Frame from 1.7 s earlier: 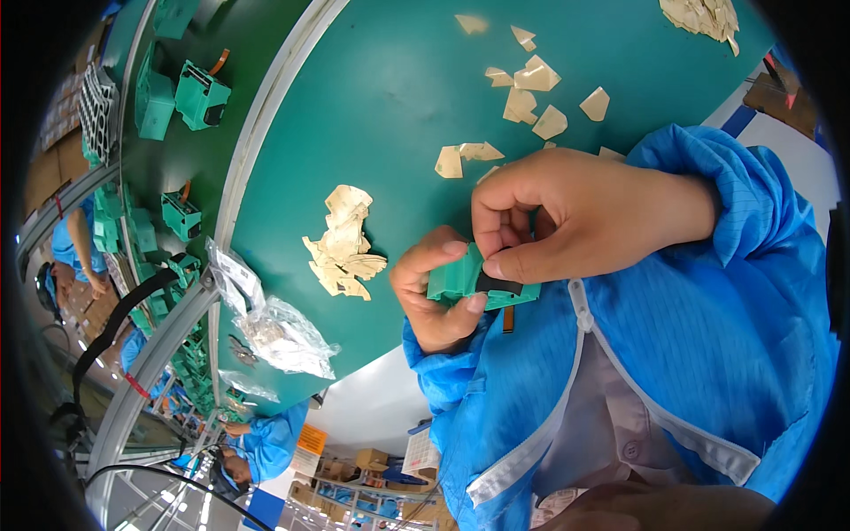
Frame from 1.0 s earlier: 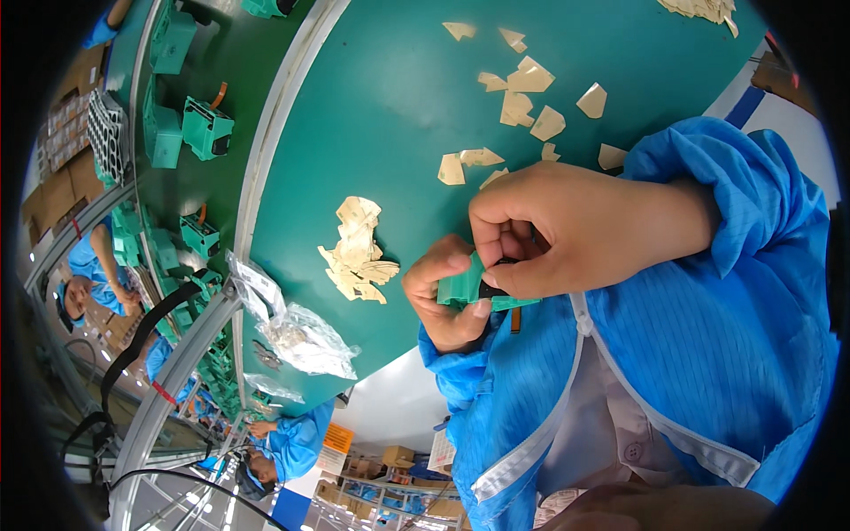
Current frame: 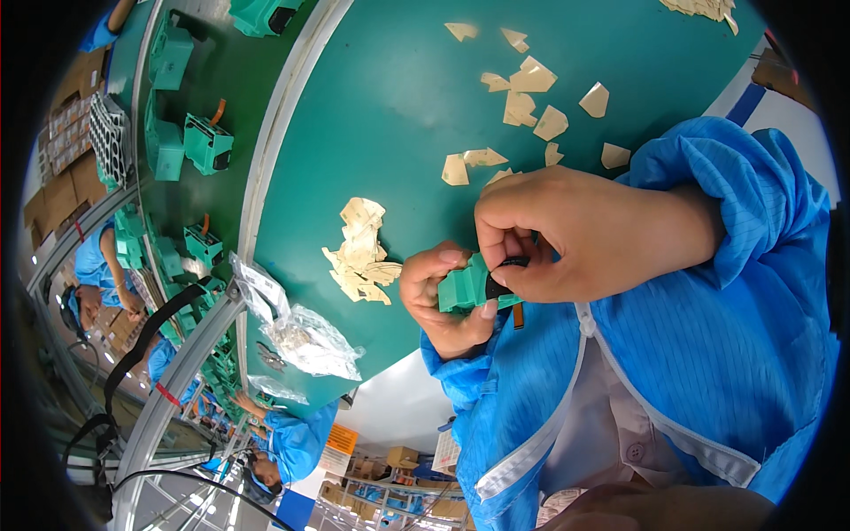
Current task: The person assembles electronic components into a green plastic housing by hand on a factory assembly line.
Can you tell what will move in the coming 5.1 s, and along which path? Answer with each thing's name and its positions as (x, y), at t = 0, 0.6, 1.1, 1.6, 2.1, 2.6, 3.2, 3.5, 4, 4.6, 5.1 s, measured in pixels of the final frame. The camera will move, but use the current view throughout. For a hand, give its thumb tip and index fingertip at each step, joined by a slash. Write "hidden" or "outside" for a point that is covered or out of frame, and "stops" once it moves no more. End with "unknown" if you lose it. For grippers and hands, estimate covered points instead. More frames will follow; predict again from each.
green plastic housing: (473, 288) (213, 128) (183, 145) stops
black adhesive antenna sticker: hidden hidden hidden (336, 230) (451, 254) (479, 229) (484, 221) (457, 212) (469, 206) (444, 195) (460, 197)
left hand: (488, 301)/(429, 249) (210, 112)/(213, 110) (306, 193)/(293, 190) (344, 238)/(338, 231) (463, 256)/(445, 234) (490, 242)/(477, 225) (492, 228)/(477, 209) (458, 229)/(443, 214) (466, 223)/(462, 207) (454, 210)/(450, 196) (469, 203)/(462, 198)
right hand: (510, 280)/(512, 263) (512, 181)/(487, 170) (528, 201)/(519, 197) (519, 235)/(508, 231) (480, 249)/(466, 238) (499, 225)/(503, 214) (503, 206)/(495, 201) (506, 153)/(506, 152) (492, 192)/(478, 174) (486, 189)/(483, 180) (492, 189)/(492, 179)

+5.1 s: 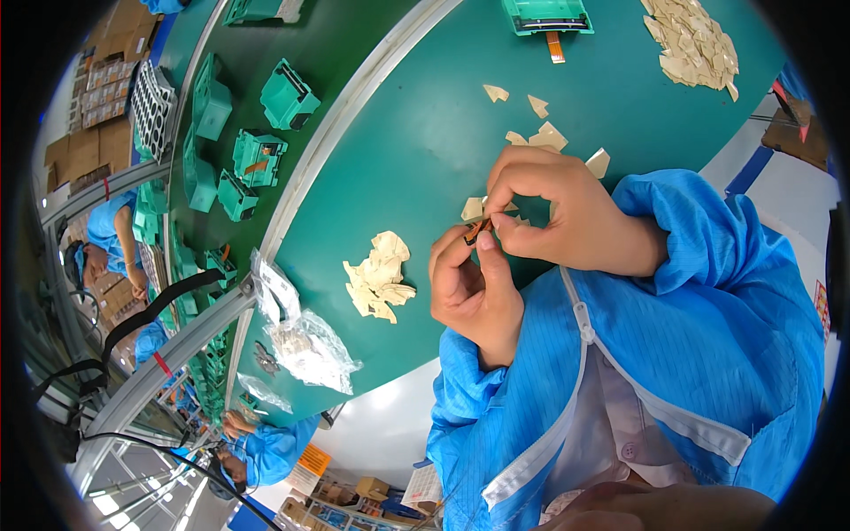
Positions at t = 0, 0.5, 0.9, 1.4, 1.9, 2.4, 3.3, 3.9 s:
green plastic housing: (547, 15) (547, 15) (547, 15) (547, 15) (547, 15) (547, 15) (492, 25) (467, 256)
black adhesive antenna sticker: (477, 230) (461, 242) (480, 226) (468, 240) (474, 240) (538, 276) (635, 111) (546, 207)
left hand: (483, 236)/(479, 231) (468, 250)/(460, 240) (484, 245)/(475, 234) (477, 244)/(468, 232) (480, 245)/(470, 235) (500, 274)/(494, 255) (497, 85)/(473, 36) (404, 252)/(423, 203)
right hand: (504, 227)/(505, 218) (495, 242)/(489, 226) (499, 236)/(497, 225) (497, 237)/(493, 226) (501, 231)/(500, 223) (521, 202)/(524, 195) (644, 91)/(634, 95) (548, 185)/(543, 188)

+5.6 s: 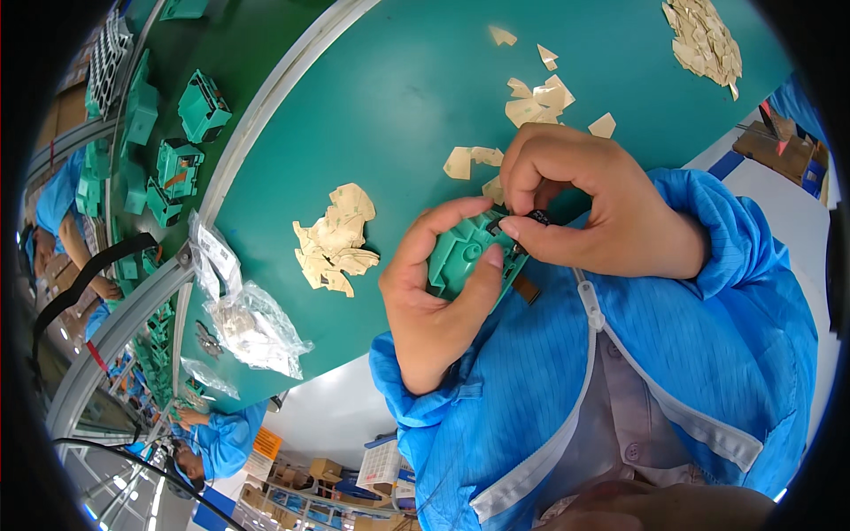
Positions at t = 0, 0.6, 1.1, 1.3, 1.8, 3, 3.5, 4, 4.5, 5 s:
green plastic housing: (475, 258) (480, 254) (487, 257) (502, 255) (527, 251) (534, 234) (533, 226) (339, 119) (168, 61) (168, 61)
black adhesive antenna sticker: (526, 220) (523, 214) (507, 230) (514, 247) (518, 270) (518, 260) (500, 259) (305, 124) hidden hidden
left hand: (494, 246)/(479, 203) (494, 239)/(483, 204) (489, 250)/(482, 213) (490, 257)/(464, 206) (492, 285)/(458, 224) (499, 282)/(450, 226) (488, 281)/(426, 228) (268, 118)/(247, 112) (213, 97)/(210, 84) (361, 188)/(335, 187)
right hand: (515, 229)/(530, 206) (516, 226)/(532, 205) (510, 222)/(517, 213) (513, 239)/(520, 236) (523, 259)/(521, 254) (525, 254)/(532, 241) (509, 216)/(506, 183) (518, 120)/(496, 116) (556, 138)/(544, 137) (533, 204)/(523, 203)

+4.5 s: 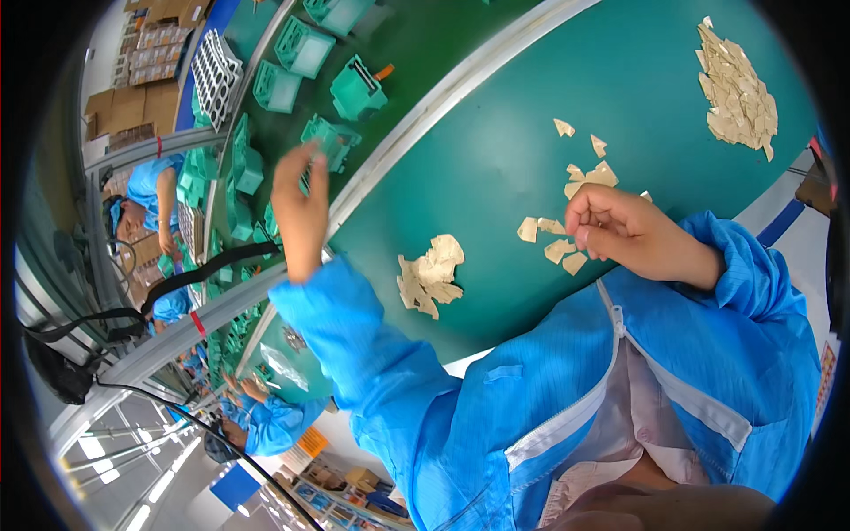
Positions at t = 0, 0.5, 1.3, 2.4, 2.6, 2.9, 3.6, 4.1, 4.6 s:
black adhesive antenna sticker: hidden (431, 261) (506, 271) (527, 258) (527, 246) (542, 239) (525, 233) (543, 244) (578, 300)
left hand: (328, 166)/(324, 153) (444, 250)/(424, 248) (497, 277)/(498, 264) (523, 265)/(515, 254) (522, 252)/(513, 242) (540, 258)/(538, 243) (527, 246)/(530, 239) (532, 262)/(524, 252) (558, 295)/(526, 260)
right hand: (581, 236)/(573, 234) (560, 285)/(553, 283) (531, 282)/(523, 268) (579, 221)/(572, 216) (573, 230)/(560, 226) (559, 242)/(557, 234) (550, 242)/(549, 229) (568, 216)/(571, 209) (581, 278)/(576, 270)

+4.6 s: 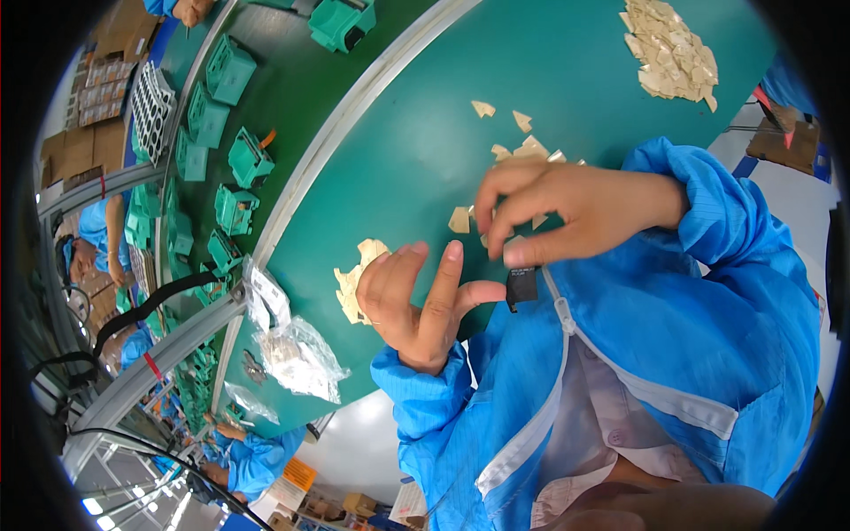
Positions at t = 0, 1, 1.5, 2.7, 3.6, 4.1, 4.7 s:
green plastic housing: hidden (547, 54) (460, 237) (477, 283) (483, 289) (486, 298) (488, 296)
black adhesive antenna sticker: (522, 285) outside (471, 162) (518, 250) (506, 269) (500, 282) (505, 280)
left hand: (501, 284)/(456, 249) (473, 247)/(424, 207) (432, 254)/(400, 220) (496, 279)/(474, 242) (490, 283)/(472, 256) (477, 302)/(457, 270) (486, 298)/(469, 267)
right hand: (521, 261)/(515, 253) (586, 16)/outside (510, 225)/(485, 165) (507, 257)/(521, 240) (503, 260)/(513, 252) (498, 273)/(509, 271) (506, 278)/(515, 267)

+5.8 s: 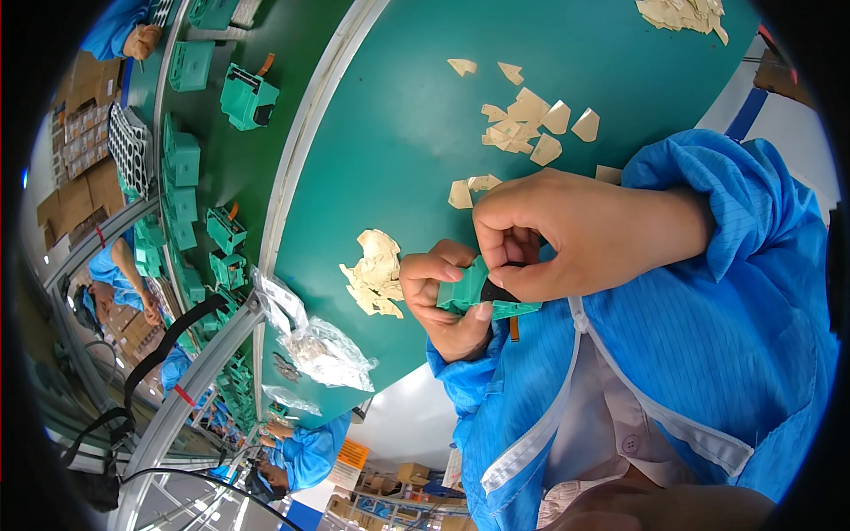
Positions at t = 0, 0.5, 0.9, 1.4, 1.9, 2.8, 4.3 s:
green plastic housing: (485, 291) (480, 290) (361, 231) (232, 214) stops
black adhesive antenna sticker: (498, 289) (489, 285) (350, 209) hidden hidden hidden hidden
black adhesive antenna sticker: hidden hidden hidden hidden hidden (428, 253) (481, 219)
left hand: (490, 304)/(441, 268) (482, 310)/(427, 279) (329, 222)/(297, 207) (213, 205)/(198, 201) (389, 239)/(366, 233) (425, 265)/(413, 253) (484, 228)/(478, 216)
right hand: (503, 284)/(514, 270) (492, 240)/(477, 204) (474, 171)/(456, 150) unknown

